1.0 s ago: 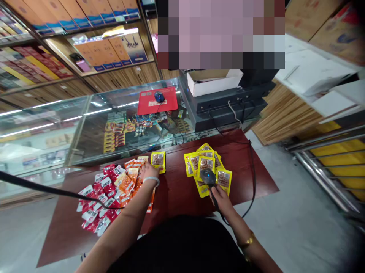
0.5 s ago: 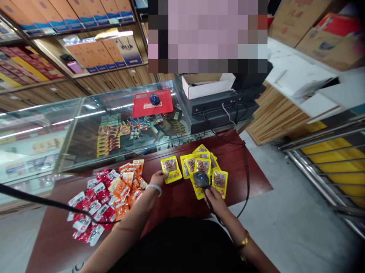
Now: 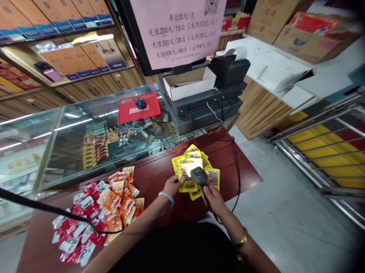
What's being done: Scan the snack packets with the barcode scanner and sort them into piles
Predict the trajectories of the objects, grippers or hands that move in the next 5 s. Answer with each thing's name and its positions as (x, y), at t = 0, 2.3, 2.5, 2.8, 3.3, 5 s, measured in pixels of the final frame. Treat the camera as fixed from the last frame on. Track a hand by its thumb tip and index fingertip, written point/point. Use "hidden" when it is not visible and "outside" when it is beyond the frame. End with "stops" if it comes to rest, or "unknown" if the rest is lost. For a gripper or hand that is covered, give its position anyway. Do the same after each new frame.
black barcode scanner: (199, 177) (145, 201) (149, 184) (157, 172) (165, 167) (165, 176)
yellow snack packet: (189, 174) (203, 172) stops
orange snack packet: hidden (106, 202) (131, 187) (153, 171) (162, 160) (162, 160)
left hand: (186, 181)/(184, 180) (117, 202)/(115, 201) (137, 189)/(135, 187) (157, 177)/(155, 176) (155, 171)/(154, 167) unknown
right hand: (204, 186)/(201, 188) (147, 211)/(152, 210) (152, 195)/(159, 199) (159, 179)/(163, 184) (167, 174)/(171, 179) (167, 185)/(171, 191)

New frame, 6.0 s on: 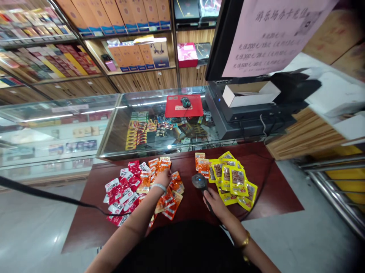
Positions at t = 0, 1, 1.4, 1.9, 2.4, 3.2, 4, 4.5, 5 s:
black barcode scanner: (200, 182) (207, 183) (209, 180) (211, 180) (208, 181) (214, 185) (206, 189) (208, 193) (214, 194)
orange snack packet: hidden (171, 172) (192, 175) (206, 173) (206, 173) (206, 173) (206, 173) (206, 173) hidden
orange snack packet: (177, 184) (177, 184) (177, 184) (177, 184) (180, 178) (204, 187) (208, 181) (208, 181) hidden
orange snack packet: (172, 206) (172, 206) (172, 206) (172, 206) (172, 206) (172, 206) (173, 201) (193, 189) (209, 179)
left hand: (172, 177)/(172, 174) (169, 170)/(168, 171) (181, 170)/(182, 173) (185, 174)/(188, 169) (176, 180)/(176, 170) (200, 187)/(203, 181) (173, 193)/(172, 188) (188, 180)/(188, 183) (204, 179)/(205, 180)
right hand: (204, 191)/(204, 195) (212, 192)/(211, 197) (214, 189)/(211, 192) (216, 189)/(216, 196) (211, 190)/(211, 195) (218, 194)/(217, 200) (210, 199)/(208, 201) (214, 204)/(210, 203) (219, 204)/(214, 203)

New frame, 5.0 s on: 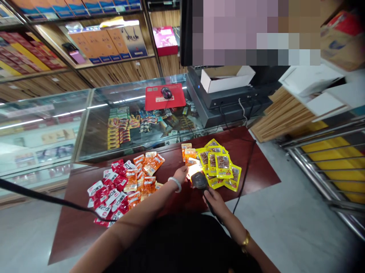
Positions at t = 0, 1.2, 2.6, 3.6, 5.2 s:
black barcode scanner: (200, 181) (185, 178) (180, 179) (194, 168) (192, 169)
orange snack packet: hidden (156, 191) (168, 183) (191, 181) (191, 181)
orange snack packet: (156, 162) (156, 162) (156, 162) (159, 161) (192, 152)
left hand: (190, 169)/(192, 170) (157, 198)/(153, 185) (170, 186)/(167, 181) (168, 163)/(161, 157) (160, 160)/(153, 157)
right hand: (204, 190)/(201, 190) (191, 186)/(189, 186) (186, 187)/(184, 185) (199, 176)/(199, 182) (197, 178)/(196, 183)

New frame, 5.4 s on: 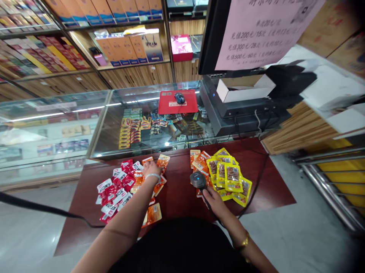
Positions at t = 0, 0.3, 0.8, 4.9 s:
black barcode scanner: (198, 180) (199, 181) (204, 176) (194, 198)
orange snack packet: (162, 163) (167, 161) (193, 172) hidden
orange snack packet: (154, 213) (154, 213) hidden (184, 198)
left hand: (163, 166)/(154, 164) (166, 164)/(163, 163) (188, 176)/(187, 175) (188, 201)/(186, 193)
right hand: (203, 190)/(201, 192) (204, 190)/(202, 193) (209, 186)/(205, 189) (200, 208)/(196, 205)

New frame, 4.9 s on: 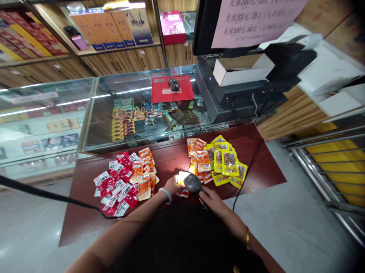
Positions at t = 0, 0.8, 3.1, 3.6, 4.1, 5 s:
black barcode scanner: (193, 184) (199, 182) hidden (209, 176) (206, 180) (176, 178)
orange snack packet: (182, 184) (193, 184) (200, 193) stops
orange snack packet: (145, 189) (145, 189) (193, 175) (201, 179) (200, 185) hidden
left hand: (187, 187)/(185, 180) (196, 179)/(195, 177) (194, 177)/(193, 178) (205, 180)/(203, 178) (200, 180)/(197, 183) (155, 190)/(153, 188)

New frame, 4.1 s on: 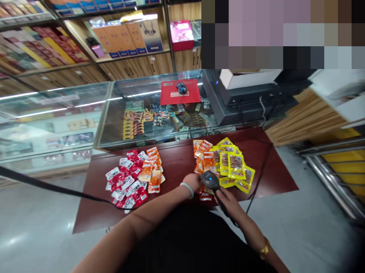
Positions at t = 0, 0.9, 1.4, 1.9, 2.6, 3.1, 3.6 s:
black barcode scanner: (210, 180) (180, 177) (186, 156) (184, 156) (181, 164) (186, 164) hidden
orange snack packet: (155, 181) (160, 181) (181, 156) (188, 147) (188, 147) (188, 147) hidden
orange snack packet: (146, 171) (146, 171) (146, 171) (144, 172) (156, 167) (177, 155) (187, 151)
left hand: (204, 181)/(201, 183) (160, 188)/(158, 186) (182, 164)/(178, 165) (162, 164)/(157, 161) (152, 163)/(152, 164) (172, 152)/(173, 152) (161, 167)/(153, 165)
right hand: (215, 190)/(211, 190) (187, 184)/(185, 185) (190, 162)/(192, 169) (189, 162)/(191, 167) (186, 170)/(186, 174) (191, 171)/(189, 173) unknown

